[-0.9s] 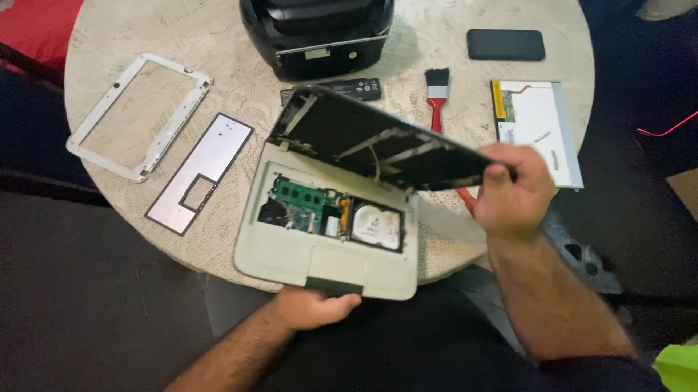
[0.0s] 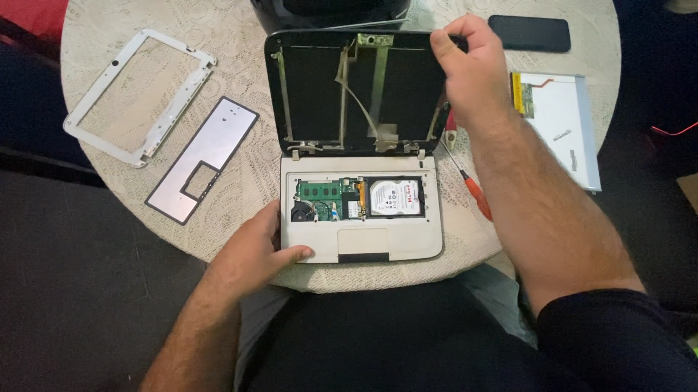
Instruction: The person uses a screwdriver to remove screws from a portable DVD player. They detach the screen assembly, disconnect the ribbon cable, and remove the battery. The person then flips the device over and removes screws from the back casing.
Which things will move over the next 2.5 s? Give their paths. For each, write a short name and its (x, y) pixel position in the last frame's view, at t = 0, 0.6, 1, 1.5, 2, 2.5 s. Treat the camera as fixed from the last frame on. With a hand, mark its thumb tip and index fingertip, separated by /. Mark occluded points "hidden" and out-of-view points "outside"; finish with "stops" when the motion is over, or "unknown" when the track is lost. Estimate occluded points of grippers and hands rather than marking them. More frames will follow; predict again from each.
left hand: (309, 254)/(295, 205) (308, 234)/(286, 204) (319, 239)/(306, 216) (335, 265)/(325, 229) (342, 280)/(353, 225) (356, 251)/(366, 217)
right hand: (437, 30)/(440, 45) (455, 221)/(460, 230) (477, 230)/(476, 240) (454, 252)/(449, 259) (480, 219)/(487, 224) (499, 210)/(501, 199)

